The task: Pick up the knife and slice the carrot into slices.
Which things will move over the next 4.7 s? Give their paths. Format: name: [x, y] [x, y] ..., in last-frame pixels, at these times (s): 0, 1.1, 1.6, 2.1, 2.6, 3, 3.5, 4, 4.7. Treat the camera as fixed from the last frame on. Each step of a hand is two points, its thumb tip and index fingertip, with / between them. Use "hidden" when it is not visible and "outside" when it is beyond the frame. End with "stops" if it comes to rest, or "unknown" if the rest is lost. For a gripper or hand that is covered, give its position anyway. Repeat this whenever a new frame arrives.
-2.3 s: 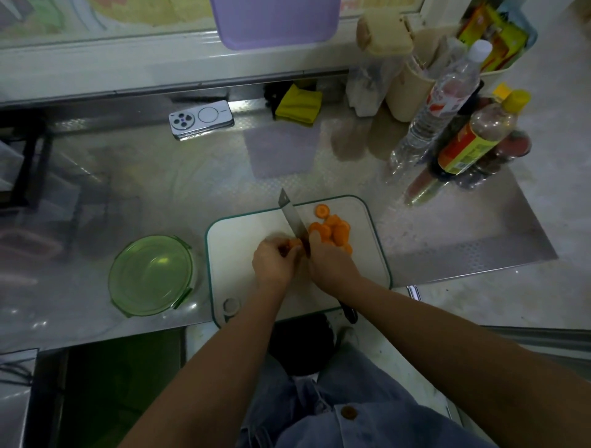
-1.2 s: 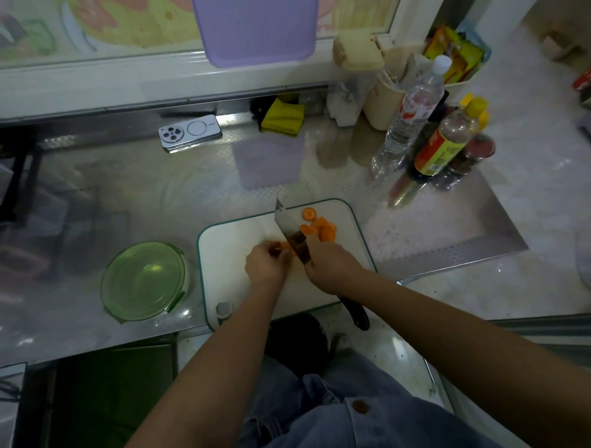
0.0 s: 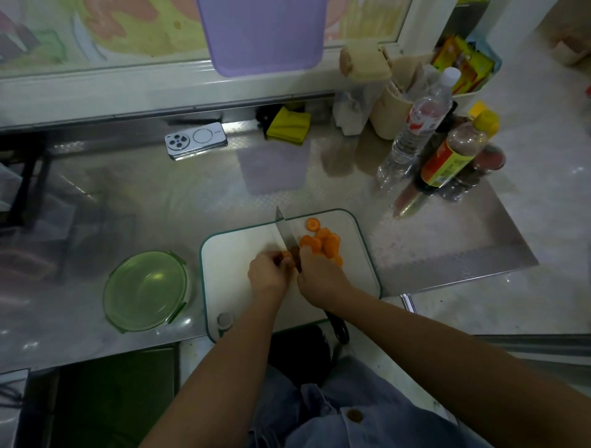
kitchen knife with black handle: [292, 246] [287, 241] [289, 241] [287, 242] [287, 235] [288, 238] [290, 245] [296, 248] [291, 237]
right hand: [302, 267]/[302, 246] [307, 267]/[300, 247] [305, 261]/[301, 247] [302, 263]/[299, 249] [295, 255]/[299, 247] [301, 259]/[301, 248] [304, 264]/[300, 245] [308, 268]/[303, 246] [302, 256]/[303, 245]

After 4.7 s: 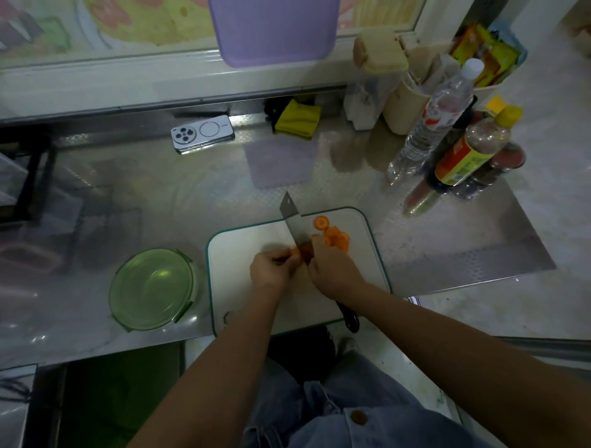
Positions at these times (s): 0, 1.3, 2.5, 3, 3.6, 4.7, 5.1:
right hand: [311, 257]/[312, 244] [309, 263]/[310, 245] [295, 254]/[302, 254] [313, 256]/[314, 240] [313, 262]/[315, 234] [303, 258]/[306, 246] [309, 268]/[308, 247]

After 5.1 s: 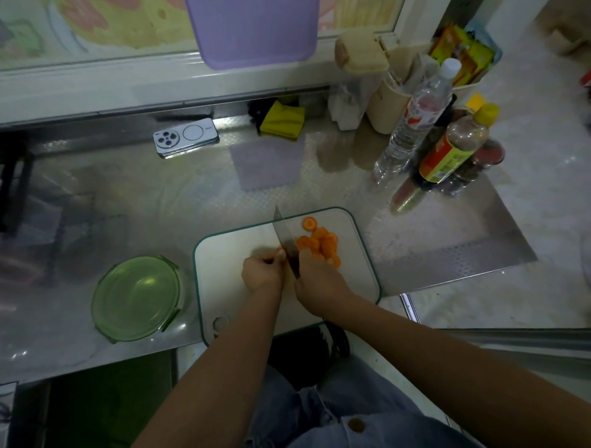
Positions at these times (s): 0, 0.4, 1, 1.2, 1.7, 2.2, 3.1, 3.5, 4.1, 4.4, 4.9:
right hand: [298, 270]/[297, 248] [287, 252]/[293, 250] [287, 261]/[293, 253] [291, 257]/[296, 249] [296, 262]/[299, 241] [291, 254]/[295, 248] [286, 255]/[293, 251] [291, 261]/[296, 250] [291, 259]/[296, 249] [292, 263]/[295, 254] [300, 266]/[303, 243]

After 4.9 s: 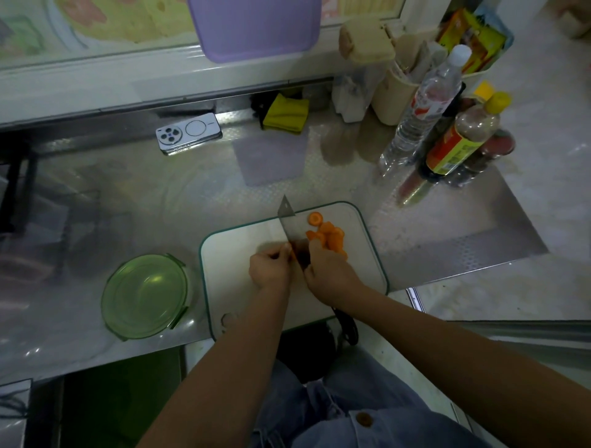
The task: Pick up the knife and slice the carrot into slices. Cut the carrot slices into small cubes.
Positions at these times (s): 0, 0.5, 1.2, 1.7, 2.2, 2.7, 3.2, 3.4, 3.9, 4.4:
kitchen knife with black handle: [295, 238] [291, 235] [289, 230] [288, 233] [284, 233] [289, 234] [283, 235] [283, 233] [339, 227] [331, 231]
pile of carrot slices: [329, 236] [329, 236] [329, 236] [329, 236] [329, 236] [329, 236] [329, 236] [329, 236] [319, 243] [322, 240]
left hand: [288, 243]/[286, 252] [288, 242]/[285, 250] [286, 239]/[285, 248] [286, 240]/[284, 247] [282, 240]/[283, 246] [291, 249]/[290, 251] [287, 250]/[286, 259] [288, 247]/[286, 258] [317, 254]/[292, 222] [306, 258]/[302, 231]
right hand: [307, 262]/[309, 239] [299, 257]/[302, 248] [292, 247]/[298, 247] [298, 259]/[298, 250] [298, 265]/[297, 249] [297, 253]/[300, 246] [295, 262]/[294, 253] [298, 261]/[297, 249] [342, 237]/[344, 233] [339, 257]/[340, 239]

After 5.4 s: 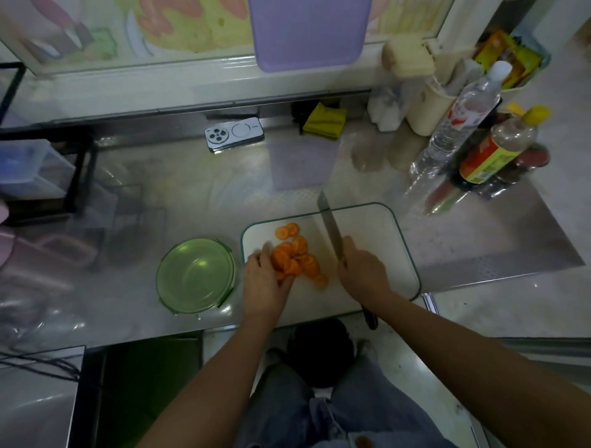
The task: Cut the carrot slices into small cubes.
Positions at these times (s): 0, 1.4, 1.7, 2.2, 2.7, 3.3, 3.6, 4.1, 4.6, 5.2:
kitchen knife with black handle: [334, 235] [331, 234] [330, 233] [331, 234] [359, 224] [357, 239] [359, 236] [357, 237] [355, 235] [348, 239]
small stack of carrot slices: hidden hidden hidden hidden [336, 248] [345, 254] stops
left hand: [292, 275]/[265, 243] [279, 280]/[268, 263] [285, 284]/[263, 269] [275, 268]/[268, 258] [334, 248]/[331, 243] [348, 258]/[336, 247] [340, 258]/[339, 248] [349, 260]/[337, 246] [343, 252]/[333, 250] [338, 252]/[336, 253]
right hand: [340, 256]/[343, 235] [338, 251]/[339, 250] [338, 252]/[339, 250] [340, 251]/[341, 248] [368, 245]/[371, 241] [369, 261]/[369, 253] [372, 258]/[372, 250] [373, 261]/[372, 252] [372, 255]/[370, 245] [365, 263]/[360, 243]

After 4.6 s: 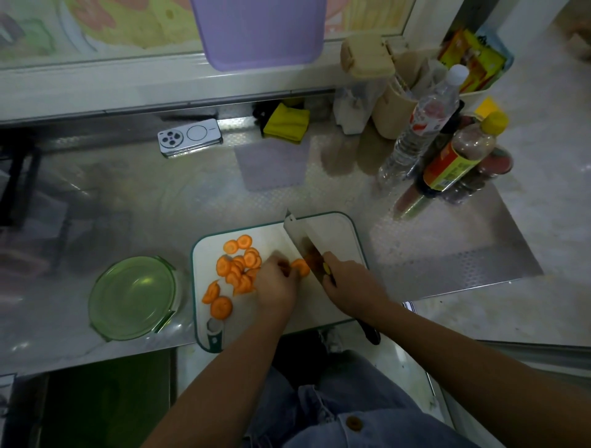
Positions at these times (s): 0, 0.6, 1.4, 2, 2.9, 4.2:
kitchen knife with black handle: [307, 249] [303, 252] [300, 252] [300, 253] [298, 254] [291, 253]
right hand: [324, 271]/[324, 260] [320, 278]/[316, 256] [315, 275]/[313, 259] [314, 273]/[314, 257] [312, 277]/[310, 257] [307, 280]/[304, 246]

